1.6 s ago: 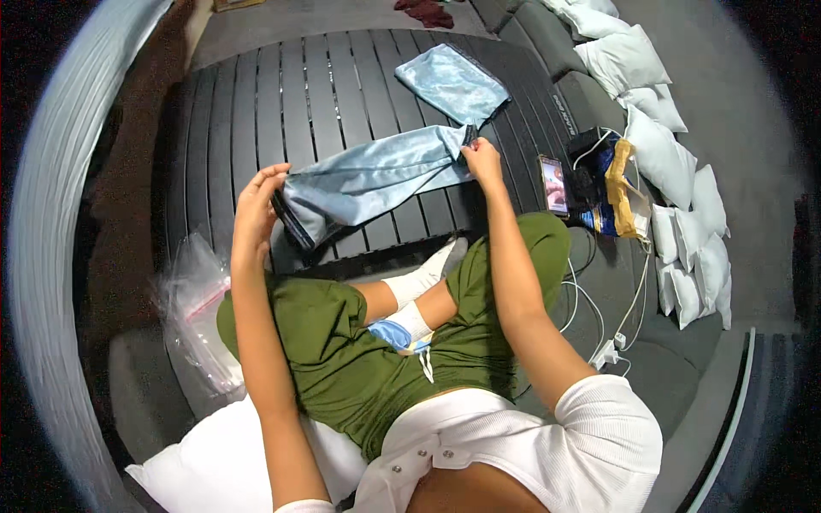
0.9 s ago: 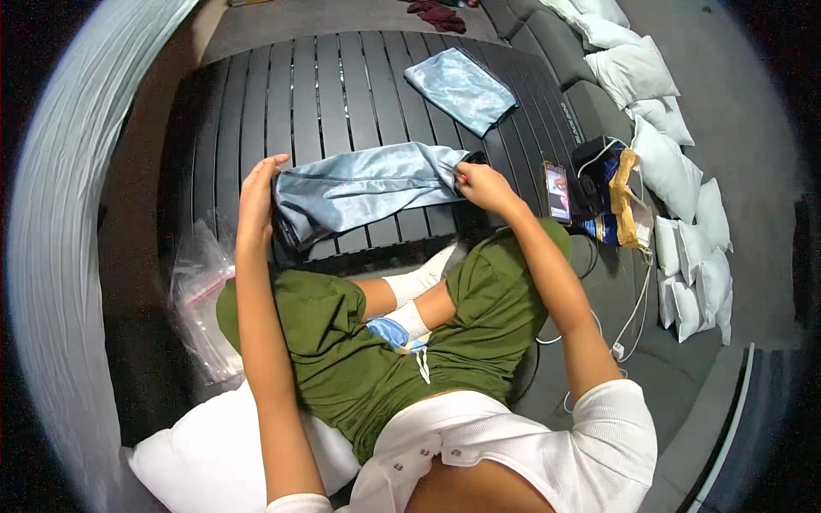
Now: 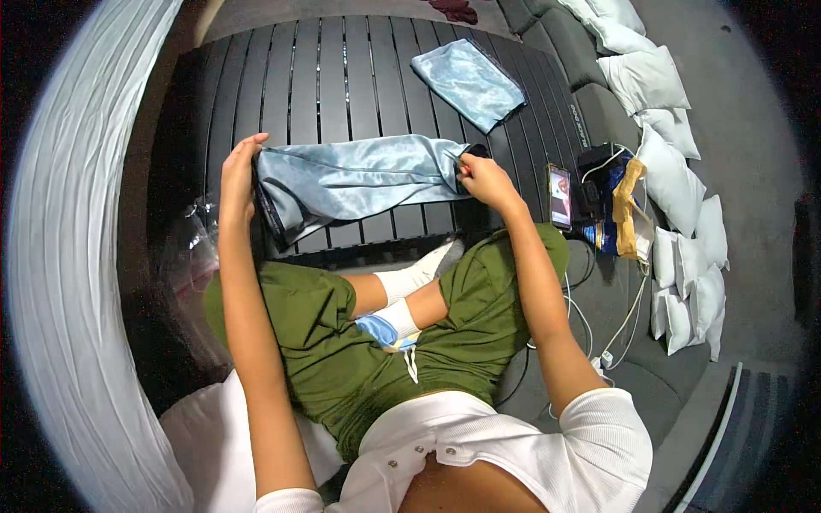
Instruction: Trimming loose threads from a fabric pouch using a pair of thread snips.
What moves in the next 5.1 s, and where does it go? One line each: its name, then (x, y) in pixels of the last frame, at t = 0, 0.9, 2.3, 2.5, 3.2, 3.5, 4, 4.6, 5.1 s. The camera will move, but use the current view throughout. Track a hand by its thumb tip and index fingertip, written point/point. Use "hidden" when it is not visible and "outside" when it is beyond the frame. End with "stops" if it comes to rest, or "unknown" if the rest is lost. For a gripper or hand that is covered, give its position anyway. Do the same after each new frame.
light blue and dark camouflage fabric pouch: (359, 178) (357, 178) (357, 178) (357, 179) (357, 177) (357, 176) (367, 160) (379, 163) (373, 167)
red thread snips: (463, 168) (462, 168) (461, 169) (463, 170) (467, 169) (471, 167) (541, 147) (560, 142) (557, 141)
left hand: (254, 139)/(267, 135) (255, 140)/(267, 134) (254, 140)/(267, 135) (252, 140)/(265, 134) (250, 137)/(265, 133) (248, 139)/(261, 133) (219, 151)/(217, 141) (219, 156)/(221, 141) (215, 157)/(214, 140)
right hand: (463, 175)/(470, 172) (464, 175)/(466, 172) (463, 178)/(465, 173) (464, 177)/(467, 173) (466, 174)/(469, 171) (469, 172)/(475, 169) (525, 132)/(537, 141) (536, 137)/(547, 149) (530, 137)/(546, 149)

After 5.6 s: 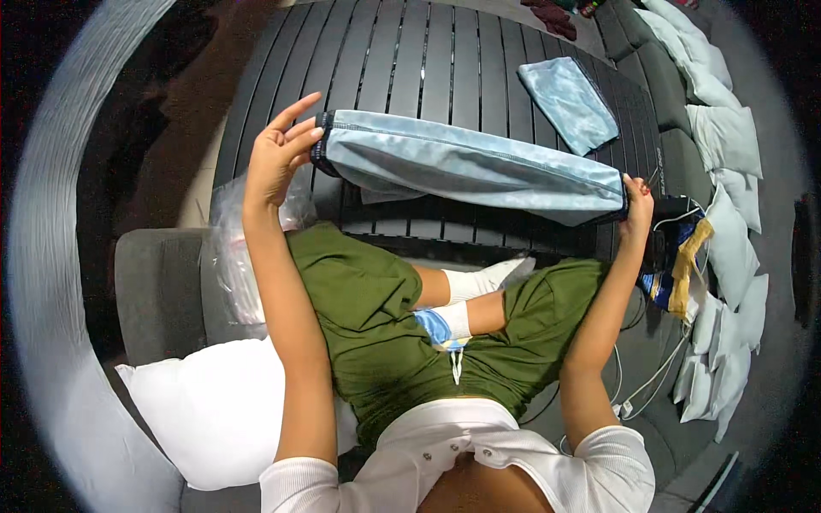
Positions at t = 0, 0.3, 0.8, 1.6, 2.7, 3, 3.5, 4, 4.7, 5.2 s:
light blue and dark camouflage fabric pouch: (468, 167) (473, 184) (457, 170) (470, 156) (470, 168) (447, 164) stops
red thread snips: (647, 187) (645, 179) (623, 187) (585, 199) (614, 191) (584, 188) (566, 177) stops
left hand: (321, 131)/(316, 97) (313, 136)/(315, 95) (338, 132)/(319, 122) (345, 109)/(335, 98) (324, 109)/(330, 108) (321, 108)/(328, 110) (326, 106)/(331, 108) stops
right hand: (625, 175)/(635, 189) (634, 172)/(633, 170) (566, 173)/(571, 179) (576, 162)/(587, 177) (603, 164)/(615, 175) (571, 168)/(587, 175) (551, 193)/(569, 184) (552, 183)/(569, 178) stops

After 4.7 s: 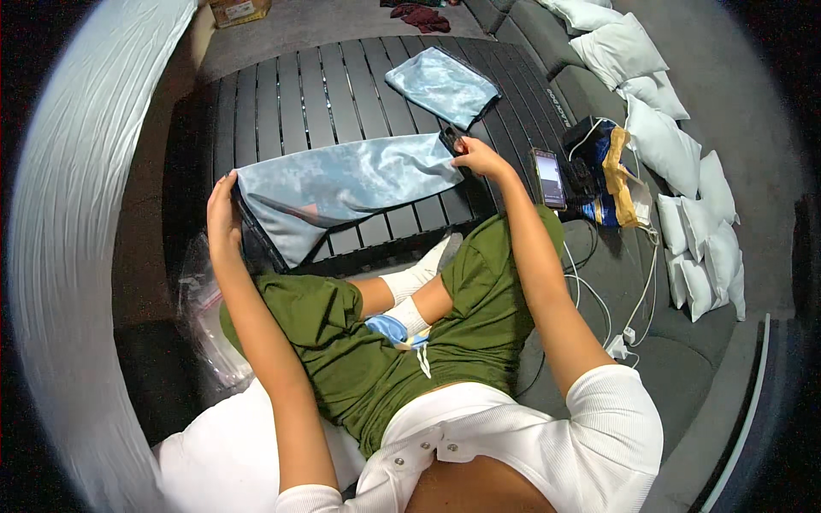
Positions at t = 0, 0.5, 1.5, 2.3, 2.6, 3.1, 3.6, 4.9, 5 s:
light blue and dark camouflage fabric pouch: (344, 183) (344, 184) (341, 187) (340, 186) (342, 187) (342, 194) (352, 183) (363, 191) (368, 190)
red thread snips: (458, 146) (459, 148) (460, 145) (461, 144) (464, 145) (465, 146) (523, 127) hidden hidden
left hand: (233, 170)/(236, 174) (232, 170)/(236, 170) (229, 171)/(234, 174) (228, 172)/(232, 174) (228, 171)/(234, 170) (228, 171)/(232, 172) (201, 183)/(205, 183) (266, 184)/(263, 195) (274, 193)/(269, 206)
right hand: (450, 164)/(463, 153) (453, 164)/(465, 153) (455, 164)/(467, 154) (457, 163)/(467, 152) (457, 163)/(466, 153) (457, 160)/(469, 152) (508, 119)/(525, 125) (475, 134)/(490, 145) (473, 136)/(495, 143)

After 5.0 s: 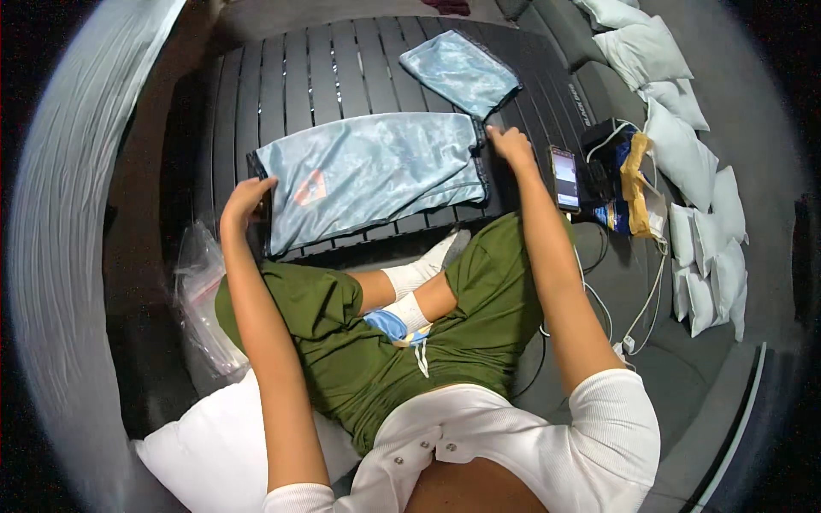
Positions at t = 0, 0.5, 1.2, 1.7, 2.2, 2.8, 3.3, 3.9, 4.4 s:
light blue and dark camouflage fabric pouch: (372, 177) (397, 172) (487, 246) (457, 211) (311, 243) (376, 141) (371, 165) (358, 169) (364, 146)
left hand: (272, 178)/(267, 190) (367, 202)/(372, 224) (508, 382)/(513, 369) (468, 326)/(453, 321) (201, 205)/(209, 233) (201, 203)/(223, 192) (237, 144)/(234, 146) (284, 203)/(271, 199) (236, 154)/(240, 146)
right hand: (486, 126)/(508, 134) (376, 286)/(360, 278) (452, 310)/(459, 293) (448, 253)/(449, 228) (390, 231)/(366, 219) (555, 92)/(551, 61) (479, 110)/(477, 102) (481, 148)/(478, 144) (483, 126)/(479, 116)

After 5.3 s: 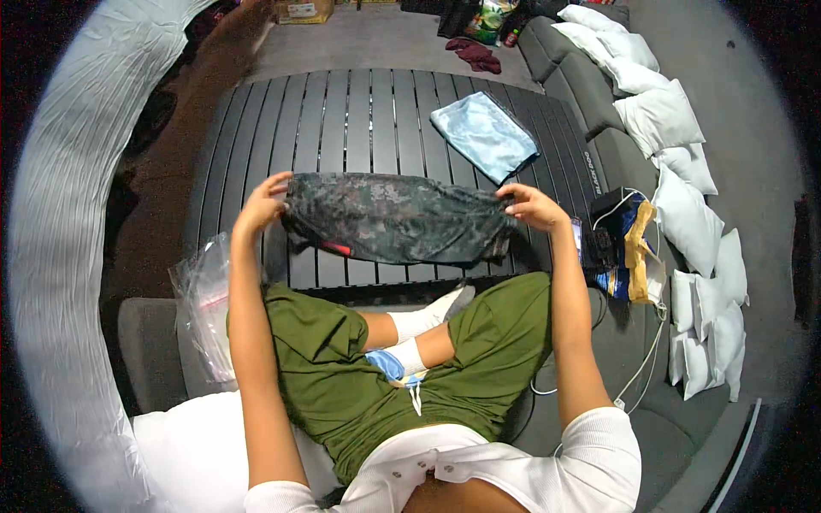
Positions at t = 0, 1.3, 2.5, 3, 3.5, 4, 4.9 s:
light blue and dark camouflage fabric pouch: (399, 219) (409, 238) (418, 243) (406, 244) stops
red thread snips: hidden (528, 206) (436, 285) (382, 281) (372, 274) (390, 270) (387, 289)
left hand: (282, 209)/(286, 175) (338, 263)/(345, 252) (362, 270)/(350, 232) (359, 265)/(356, 236) (361, 268)/(354, 233) (360, 271)/(355, 235) (366, 275)/(358, 233)
right hand: (507, 214)/(497, 196) (521, 208)/(523, 205) (428, 280)/(436, 277) (381, 284)/(395, 282) (373, 275)/(390, 273) (388, 270)/(403, 274) (385, 288)/(406, 286)

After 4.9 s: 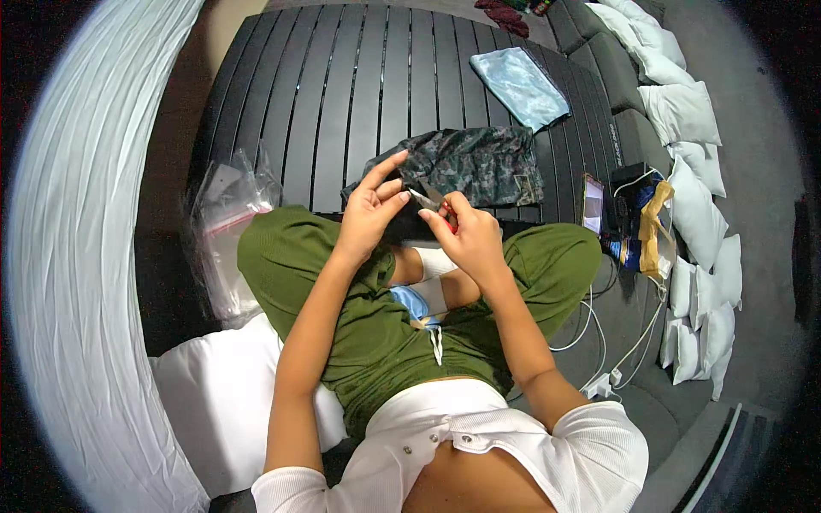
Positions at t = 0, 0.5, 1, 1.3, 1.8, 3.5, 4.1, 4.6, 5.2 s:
red thread snips: (437, 209) (443, 203) (433, 205) (439, 224) (442, 203) (451, 219) (448, 213) (444, 206) (443, 207)
left hand: (408, 197)/(403, 153) (399, 187)/(405, 170) (397, 183)/(402, 162) (398, 184)/(403, 162) (403, 186)/(406, 164) (415, 204)/(421, 181) (415, 204)/(423, 183) (417, 206)/(423, 178) (415, 202)/(410, 161)
right hand: (427, 213)/(448, 214) (433, 209)/(451, 211) (423, 215)/(442, 210) (428, 233)/(447, 220) (427, 193)/(429, 184) (437, 221)/(460, 220) (433, 219)/(460, 218) (430, 215)/(459, 215) (425, 208)/(451, 212)

